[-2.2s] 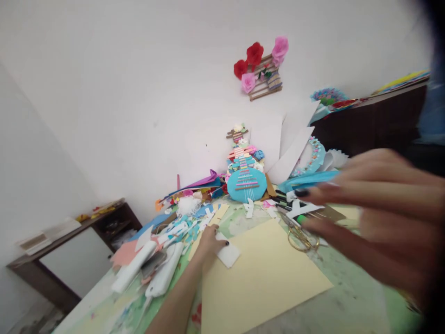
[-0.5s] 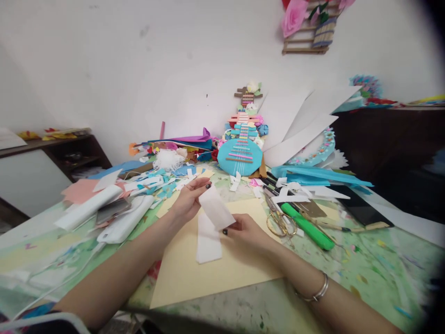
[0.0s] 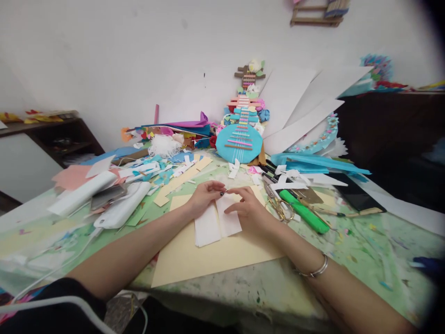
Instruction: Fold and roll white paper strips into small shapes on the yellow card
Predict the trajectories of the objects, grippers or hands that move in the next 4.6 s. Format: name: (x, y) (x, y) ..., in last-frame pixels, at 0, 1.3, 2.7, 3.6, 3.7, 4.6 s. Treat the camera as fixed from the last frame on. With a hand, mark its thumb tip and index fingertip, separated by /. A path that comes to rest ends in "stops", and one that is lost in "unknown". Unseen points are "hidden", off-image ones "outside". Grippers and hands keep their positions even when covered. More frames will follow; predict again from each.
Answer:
single white paper strip: (228, 215) (235, 206) (237, 199) (237, 204) stops
left hand: (227, 195)/(225, 187) (234, 223)/(239, 225) (234, 207)/(236, 210) (229, 213)/(239, 206) (229, 212)/(236, 207) (230, 216)/(235, 220)
right hand: (236, 213)/(226, 214) (247, 217)/(240, 222) (245, 203)/(240, 207) (248, 202)/(248, 191) (248, 204)/(245, 195) (247, 214)/(241, 215)

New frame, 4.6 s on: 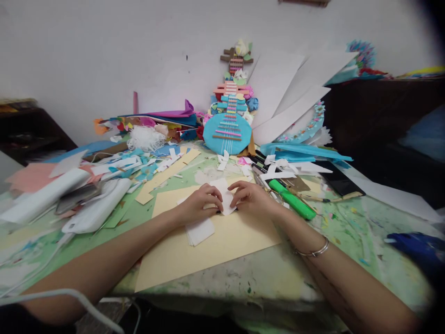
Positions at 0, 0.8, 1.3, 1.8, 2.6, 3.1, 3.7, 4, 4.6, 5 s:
left hand: (219, 209)/(224, 213) (219, 205)/(222, 206) (220, 208)/(222, 210) (219, 202)/(223, 207) (220, 206)/(222, 206) (219, 205)/(223, 208) (224, 216)/(228, 218) stops

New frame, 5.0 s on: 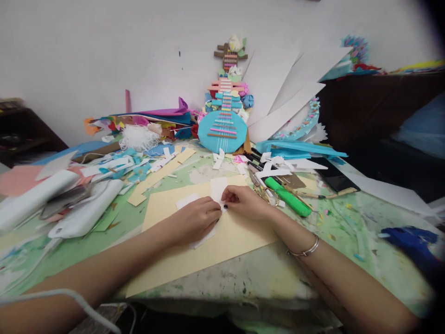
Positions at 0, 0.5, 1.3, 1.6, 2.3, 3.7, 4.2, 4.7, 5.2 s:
left hand: (220, 217)/(222, 220) (221, 219)/(225, 218) (225, 226)/(225, 218) (226, 231)/(226, 215) (224, 232)/(226, 213) (216, 210)/(212, 209) (198, 187)/(206, 181) (212, 202)/(217, 200) (213, 206)/(218, 210)
right hand: (228, 204)/(224, 202) (228, 204)/(224, 203) (231, 203)/(225, 201) (232, 203)/(227, 201) (229, 203)/(230, 201) (226, 179)/(227, 175) (238, 189)/(230, 188) (233, 208)/(224, 200) (236, 207)/(226, 212)

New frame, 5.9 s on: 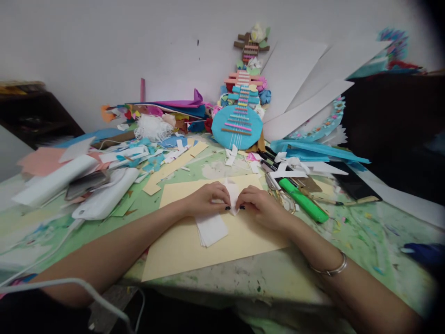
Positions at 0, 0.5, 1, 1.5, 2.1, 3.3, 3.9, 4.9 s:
left hand: (229, 208)/(231, 210) (228, 207)/(228, 208) (226, 206)/(227, 206) (227, 207)/(226, 208) (232, 213)/(233, 216) (222, 226)/(235, 218) stops
right hand: (250, 205)/(236, 212) (244, 204)/(234, 200) (243, 204)/(233, 201) (242, 204)/(234, 207) (243, 204)/(232, 210) (241, 206)/(235, 197) (242, 204)/(234, 195) (241, 202)/(235, 194)

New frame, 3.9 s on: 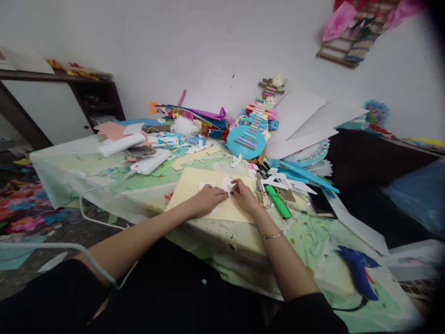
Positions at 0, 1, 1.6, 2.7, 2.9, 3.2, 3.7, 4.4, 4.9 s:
right hand: (236, 192)/(232, 185) (235, 191)/(232, 185) (235, 193)/(233, 185) (235, 193)/(233, 192) stops

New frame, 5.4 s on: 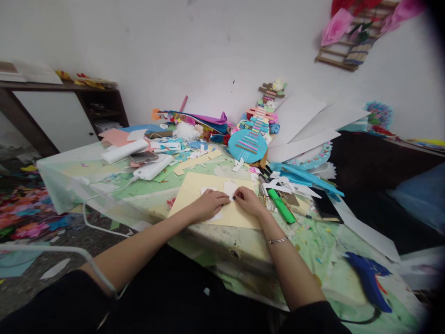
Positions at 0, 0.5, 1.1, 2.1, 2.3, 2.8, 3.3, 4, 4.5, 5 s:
left hand: (222, 204)/(231, 204) (230, 214)/(235, 201) (230, 218)/(235, 204) (230, 217)/(234, 204) (230, 216)/(235, 204) (230, 216)/(234, 204) (229, 215)/(235, 204) (226, 206)/(225, 205) (223, 203)/(225, 205) (223, 204)/(225, 205)
right hand: (237, 197)/(236, 199) (239, 198)/(237, 199) (238, 198)/(236, 198) (238, 198)/(235, 196) (238, 197)/(234, 196) (238, 198)/(234, 197) (242, 188)/(240, 186) (239, 182)/(236, 183) stops

